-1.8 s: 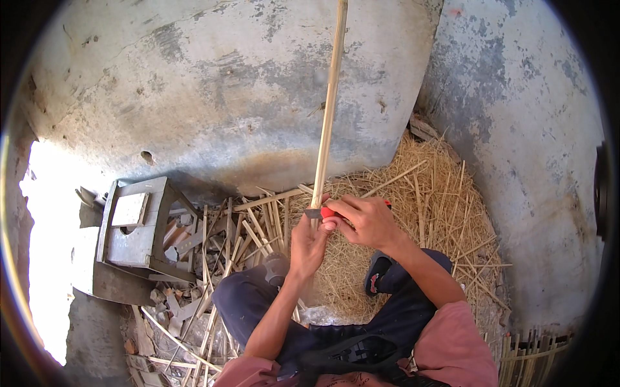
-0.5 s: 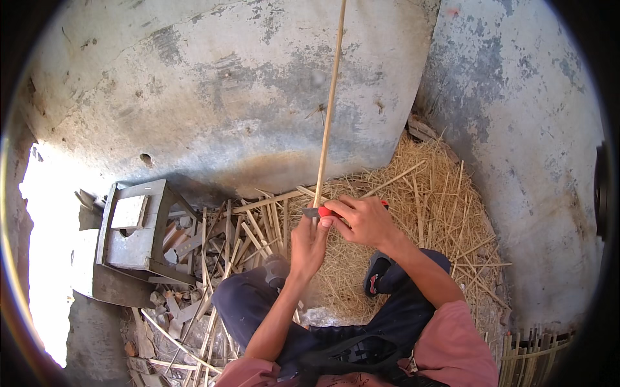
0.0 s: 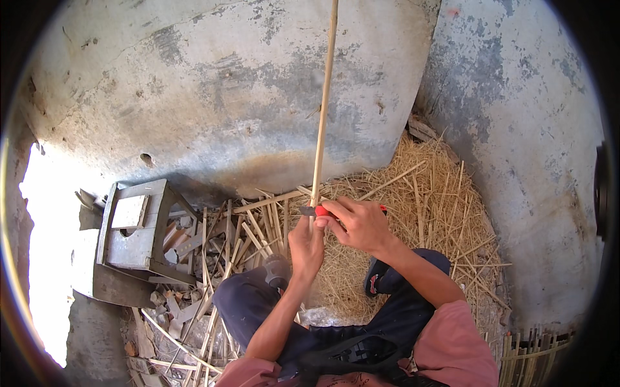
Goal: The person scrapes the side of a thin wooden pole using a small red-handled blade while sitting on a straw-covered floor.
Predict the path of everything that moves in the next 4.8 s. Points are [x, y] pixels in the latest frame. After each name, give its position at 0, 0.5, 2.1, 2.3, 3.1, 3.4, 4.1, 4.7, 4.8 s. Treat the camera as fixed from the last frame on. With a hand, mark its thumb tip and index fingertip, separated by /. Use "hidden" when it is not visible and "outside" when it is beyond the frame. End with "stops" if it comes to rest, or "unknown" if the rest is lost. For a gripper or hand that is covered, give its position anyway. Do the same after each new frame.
long thin wooden pole: [321, 135] [319, 135] [324, 134] [324, 130] [308, 121] [330, 126] [360, 133] [339, 134] [336, 137]
red-handled utility knife: [327, 211] [331, 206] [332, 186] [333, 171] [323, 131] [350, 82] [432, 58] [374, 171] [375, 166]
left hand: [322, 216]/[321, 209] [321, 214]/[318, 205] [323, 214]/[313, 203] [322, 212]/[313, 202] [308, 208]/[309, 198] [320, 221]/[315, 207] [332, 224]/[328, 210] [333, 221]/[336, 206] [330, 221]/[334, 204]
right hand: [321, 222]/[325, 205] [326, 215]/[329, 203] [326, 195]/[331, 183] [328, 177]/[332, 168] [317, 139]/[322, 130] [342, 88]/[346, 87] [430, 53]/[425, 61] [368, 179]/[371, 168] [371, 171]/[371, 164]

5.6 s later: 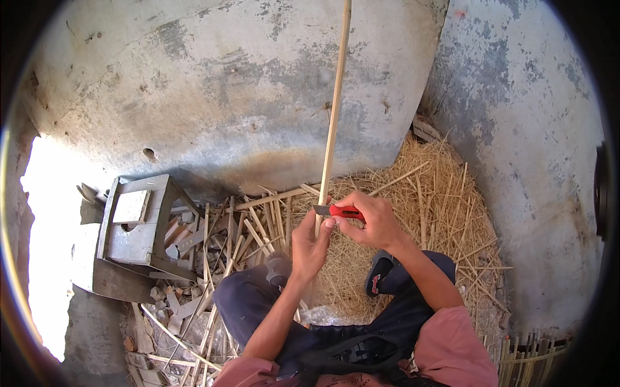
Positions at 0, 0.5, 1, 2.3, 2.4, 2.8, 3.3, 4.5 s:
red-handled utility knife: [342, 211] [340, 212] [340, 212] [331, 215] stops
left hand: [331, 219]/[327, 204] [346, 226]/[329, 207] [354, 232]/[328, 209] [324, 216]/[319, 209] [323, 216]/[316, 213] [325, 216]/[322, 215] [323, 216]/[318, 213] [325, 213]/[319, 222]
right hand: [336, 221]/[341, 206] [331, 222]/[340, 211] [333, 219]/[339, 209] [336, 224]/[328, 206] [335, 226]/[327, 208] [336, 226]/[328, 207] stops

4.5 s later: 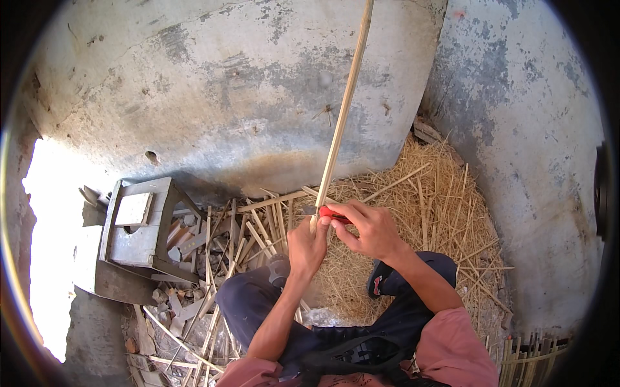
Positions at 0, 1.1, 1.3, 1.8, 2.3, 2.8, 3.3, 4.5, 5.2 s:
long thin wooden pole: [337, 135] [319, 135] [322, 135] [321, 135] [318, 135] [336, 138] [358, 138] [365, 137] [384, 143]
red-handled utility knife: [330, 213] [333, 218] [333, 218] [332, 217] [331, 214] [345, 192] [381, 127] [383, 172] [405, 167]
left hand: [326, 215]/[321, 224] [329, 219]/[324, 218] [329, 219]/[324, 218] [327, 218]/[321, 217] [325, 215]/[323, 217] [340, 225]/[331, 229] [356, 231]/[339, 239] [339, 220]/[351, 239] [351, 234]/[353, 231]
right hand: [337, 223]/[331, 205] [337, 228]/[332, 211] [337, 228]/[332, 211] [334, 228]/[332, 211] [333, 225]/[331, 207] [344, 200]/[345, 186] [378, 131]/[376, 120] [369, 161]/[357, 159] [387, 154]/[383, 149]

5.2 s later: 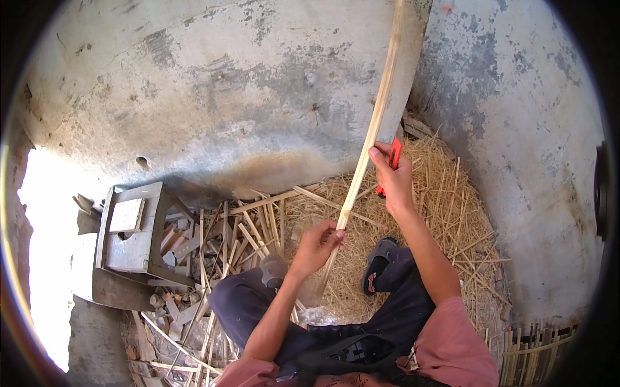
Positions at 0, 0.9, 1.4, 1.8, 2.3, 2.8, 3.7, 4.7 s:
long thin wooden pole: [370, 140] [334, 138] [325, 138] [323, 138] [322, 137] [323, 136] [342, 136] [327, 138]
red-handled utility knife: [391, 164] [334, 212] [330, 213] [328, 211] [329, 203] [330, 205] [336, 201] [331, 213]
left hand: [340, 232]/[342, 229] [334, 224]/[324, 222] [329, 219]/[323, 217] [329, 219]/[320, 216] [326, 215]/[315, 213] [323, 214]/[315, 216] [319, 217]/[312, 211] [333, 223]/[316, 213]
right hand: [373, 151]/[369, 146] [331, 222]/[332, 208] [331, 221]/[328, 206] [326, 220]/[328, 205] [326, 213]/[331, 198] [325, 214]/[328, 198] [331, 211]/[335, 200] [327, 223]/[327, 209]

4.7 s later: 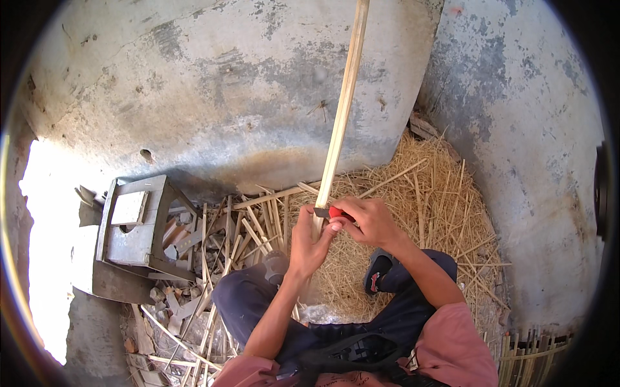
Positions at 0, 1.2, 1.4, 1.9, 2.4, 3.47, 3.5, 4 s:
long thin wooden pole: [337, 135] [334, 133] [334, 131] [332, 131] [338, 130] [347, 137] [345, 137] [324, 137]
red-handled utility knife: [338, 212] [335, 209] [336, 209] [337, 206] [352, 183] [358, 194] [357, 194] [338, 216]
left hand: [340, 221]/[323, 211] [337, 216]/[327, 210] [338, 216]/[327, 208] [338, 214]/[327, 206] [337, 219]/[327, 225] [342, 225]/[328, 210] [343, 227]/[328, 209] [342, 226]/[324, 196]
right hand: [335, 222]/[335, 207] [331, 219]/[333, 202] [331, 218]/[333, 200] [331, 215]/[335, 195] [349, 189]/[354, 175] [342, 201]/[345, 191] [343, 202]/[345, 190] [335, 225]/[335, 210]

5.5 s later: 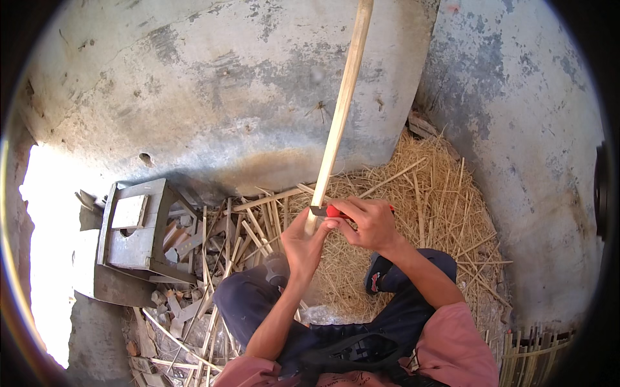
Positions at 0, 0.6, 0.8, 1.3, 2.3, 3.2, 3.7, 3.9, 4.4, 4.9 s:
long thin wooden pole: [334, 135] [342, 134] [342, 133] [336, 132] [329, 134] [319, 134] [320, 136] [337, 136] [338, 136] [318, 138]
red-handled utility knife: [336, 211] [348, 196] [349, 191] [345, 187] [363, 180] [398, 159] [363, 183] [352, 191] [348, 196] [335, 211]
left hand: [336, 219]/[323, 204] [333, 218]/[320, 204] [329, 215]/[317, 203] [321, 220]/[312, 208] [315, 227]/[313, 226] [307, 225]/[309, 227] [306, 222]/[315, 227] [311, 224]/[320, 230] [322, 227]/[317, 215] [323, 227]/[311, 212]
right hand: [330, 221]/[332, 203] [339, 204]/[343, 187] [341, 199]/[345, 183] [338, 194]/[342, 182] [342, 186]/[342, 180] [381, 158]/[383, 151] [349, 186]/[343, 174] [331, 199]/[333, 186] [327, 201]/[330, 192] [328, 222]/[331, 208]

